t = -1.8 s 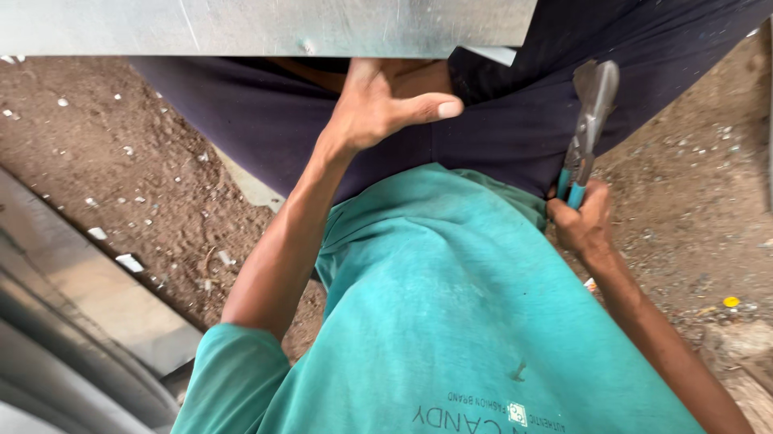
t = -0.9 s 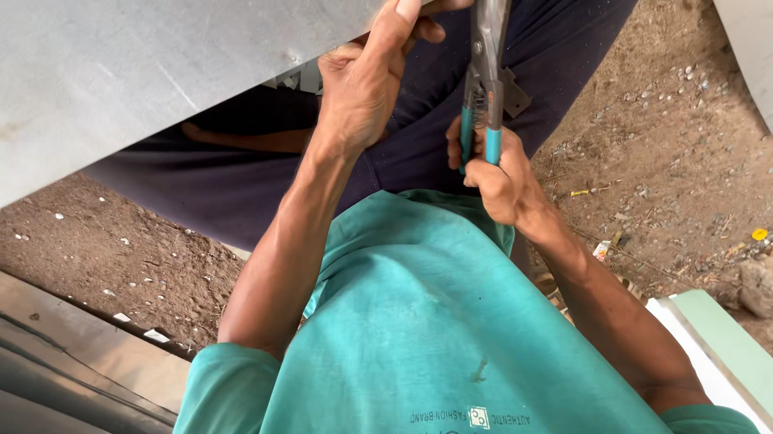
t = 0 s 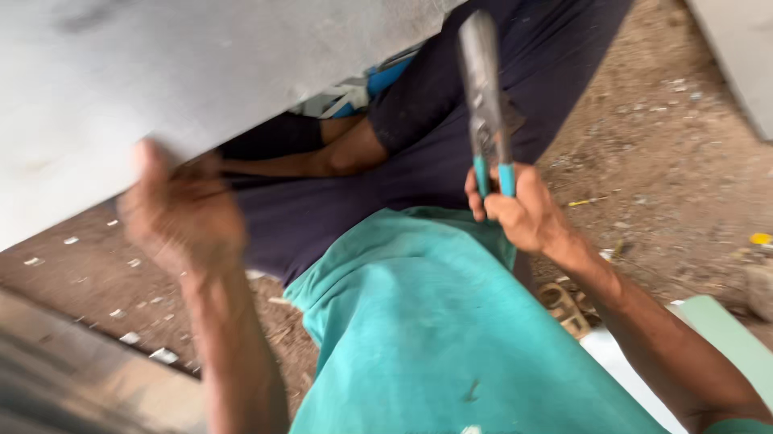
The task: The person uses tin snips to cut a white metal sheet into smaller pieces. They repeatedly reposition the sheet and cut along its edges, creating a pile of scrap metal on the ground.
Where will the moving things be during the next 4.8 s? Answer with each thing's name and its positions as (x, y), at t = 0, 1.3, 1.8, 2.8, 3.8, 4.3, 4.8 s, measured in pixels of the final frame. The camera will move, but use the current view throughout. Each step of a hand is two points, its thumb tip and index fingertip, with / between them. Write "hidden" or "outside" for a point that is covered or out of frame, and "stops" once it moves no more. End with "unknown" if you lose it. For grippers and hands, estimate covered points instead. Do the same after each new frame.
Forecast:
large metal sheet: (169, 78) (128, 129) (133, 139) (85, 129) (63, 242) (51, 217) (72, 196)
teal-handled tin snips: (487, 115) (436, 90) (424, 95) (402, 46) (227, 93) (271, 42) (216, 93)
left hand: (155, 147)/(189, 146) (362, 16)/(364, 53) (393, 17)/(393, 58) (13, 309)/(37, 215) (99, 151)/(142, 128) (124, 124)/(139, 92) (202, 66)/(228, 51)
right hand: (495, 200)/(473, 187) (441, 184)/(421, 146) (408, 159)/(411, 151) (423, 133)/(421, 130) (318, 123)/(305, 106) (367, 68)/(357, 65) (274, 184)/(272, 172)

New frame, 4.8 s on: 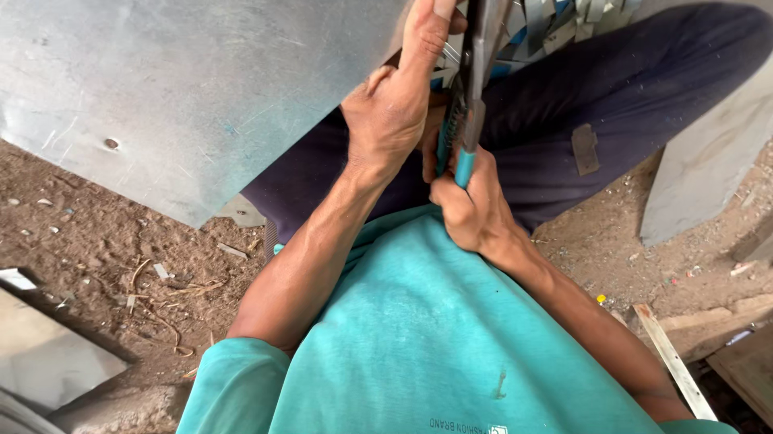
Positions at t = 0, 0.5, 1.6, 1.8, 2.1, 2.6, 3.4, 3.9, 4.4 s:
large metal sheet: (181, 84) (127, 81) (450, 54) (432, 45) (433, 46) (434, 47) (436, 62) (497, 67) (499, 51)
teal-handled tin snips: (471, 90) (520, 87) (514, 249) (514, 249) (514, 249) (514, 249) (502, 242) (496, 238) (568, 235)
left hand: (433, 42)/(444, 35) outside/(414, 1) (509, 103)/(486, 141) (513, 97)/(494, 131) (514, 102)/(499, 130) (513, 99)/(486, 144) (518, 101)/(496, 143) (514, 102)/(499, 118) (630, 152)/(620, 146)
right hand: (439, 187)/(434, 172) (548, 137)/(559, 133) unknown

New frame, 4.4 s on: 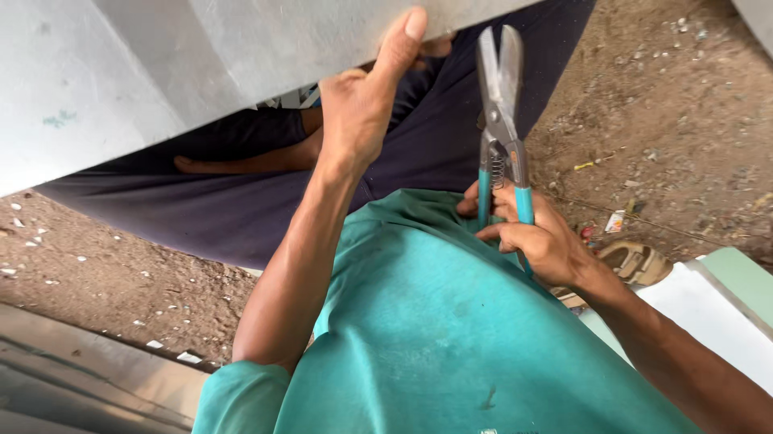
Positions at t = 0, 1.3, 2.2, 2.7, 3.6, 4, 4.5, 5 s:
large metal sheet: (169, 66) (165, 147) (104, 140) (93, 158) (65, 107) outside (1, 176) (88, 69)
teal-handled tin snips: (501, 133) (397, 157) (254, 152) (237, 153) (311, 117) (176, 119) (172, 120) (343, 33)
left hand: (416, 25)/(429, 19) (93, 191)/(106, 194) (139, 193)/(160, 199) (136, 209)/(155, 213) (110, 160)/(144, 188) (27, 243)/(37, 232) (40, 236)/(41, 230) (120, 64)/(146, 82)
right hand: (501, 225)/(472, 191) (446, 206)/(415, 190) (296, 190)/(281, 179) (265, 179)/(271, 176) (350, 151)/(344, 157) (238, 146)/(224, 146) (205, 133)/(213, 130) (382, 120)/(363, 105)

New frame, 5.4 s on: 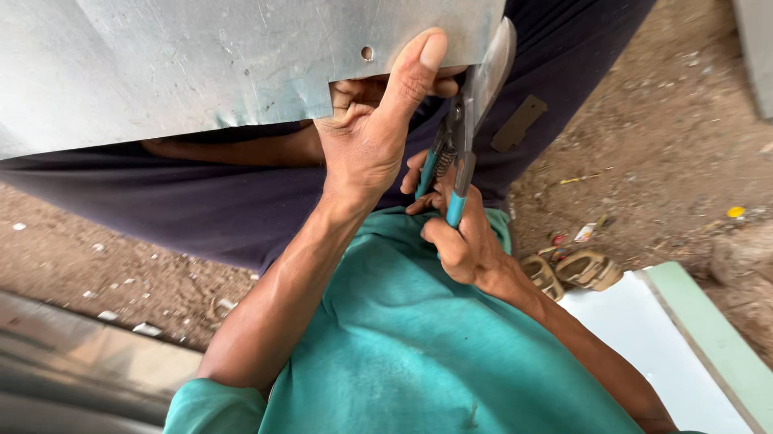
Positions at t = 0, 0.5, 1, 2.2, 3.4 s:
large metal sheet: (230, 60) (267, 74) (211, 117) hidden outside
teal-handled tin snips: (465, 133) (461, 141) (449, 131) (407, 151) (431, 219)
left hand: (431, 64)/(436, 44) (445, 72)/(442, 57) (396, 94)/(396, 88) unknown
right hand: (432, 230)/(411, 167) (439, 210)/(423, 186) (400, 207)/(403, 207) (444, 234)/(446, 218) (606, 130)/(599, 135)

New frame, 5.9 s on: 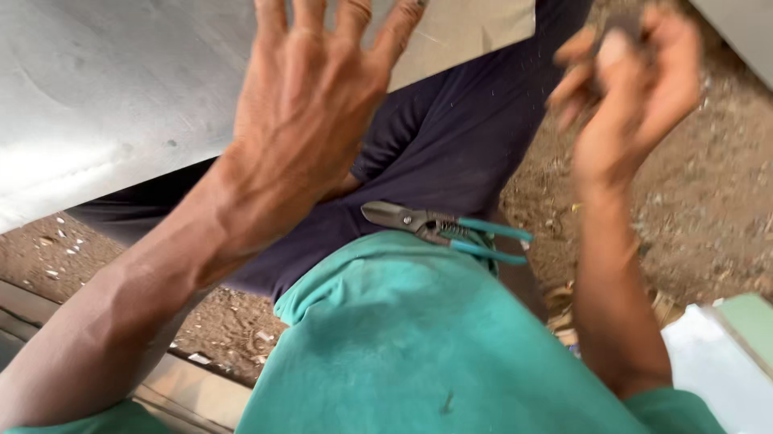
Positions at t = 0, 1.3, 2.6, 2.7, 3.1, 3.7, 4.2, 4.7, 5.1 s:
large metal sheet: (157, 84) hidden (136, 201) (131, 201) (141, 214) (169, 131) (185, 133) (173, 134) (178, 136)
teal-handled tin snips: (435, 227) (435, 227) (285, 143) (285, 144) (317, 137) (406, 141) (408, 136) (395, 129) (398, 121)
small dark notched metal template: (621, 31) (491, 101) (435, 78) stops
right hand: (623, 38)/(620, 16) (489, 133)/(505, 109) (310, 212)/(300, 188) (307, 211)/(299, 186) (335, 190)/(343, 181) (382, 233)/(359, 194) (378, 208)/(364, 195) (352, 195)/(345, 182) (347, 178)/(342, 154)

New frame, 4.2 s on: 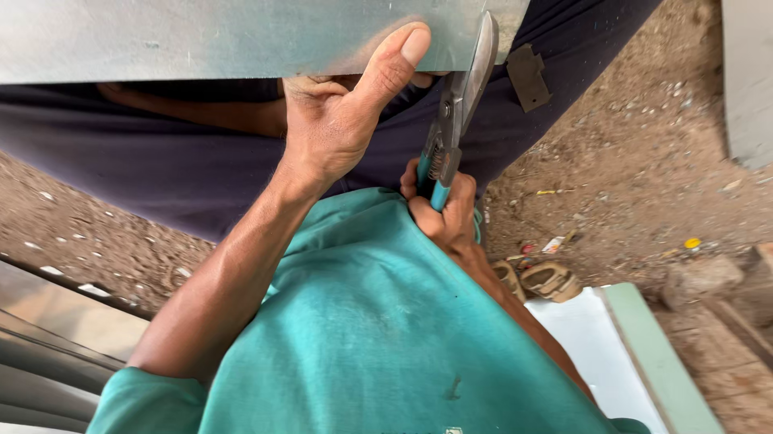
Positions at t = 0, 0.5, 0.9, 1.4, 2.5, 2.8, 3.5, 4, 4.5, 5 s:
large metal sheet: (242, 39) (213, 29) (207, 30) outside (392, 66) (356, 48) (303, 64) (305, 74) (331, 33) (273, 52)
teal-handled tin snips: (453, 121) (449, 111) (465, 115) (588, 139) (555, 198) (496, 131) (450, 88) (426, 96) (501, 117) (520, 162)
left hand: (415, 52)/(421, 32) (406, 74)/(415, 64) (410, 99)/(419, 78) (537, 25)/(531, 9) (432, 73)/(418, 74) (353, 128)/(302, 68) (314, 103)/(270, 64) (321, 121)/(285, 71) (297, 76)/(286, 65) (425, 32)/outside
right hand: (420, 200)/(406, 179) (412, 184)/(400, 163) (425, 167)/(417, 132) (489, 220)/(472, 158) (544, 245)/(523, 208) (568, 222)/(518, 169) (534, 156)/(489, 107) (503, 153)/(495, 143) (556, 175)/(552, 176) (523, 219)/(523, 217)

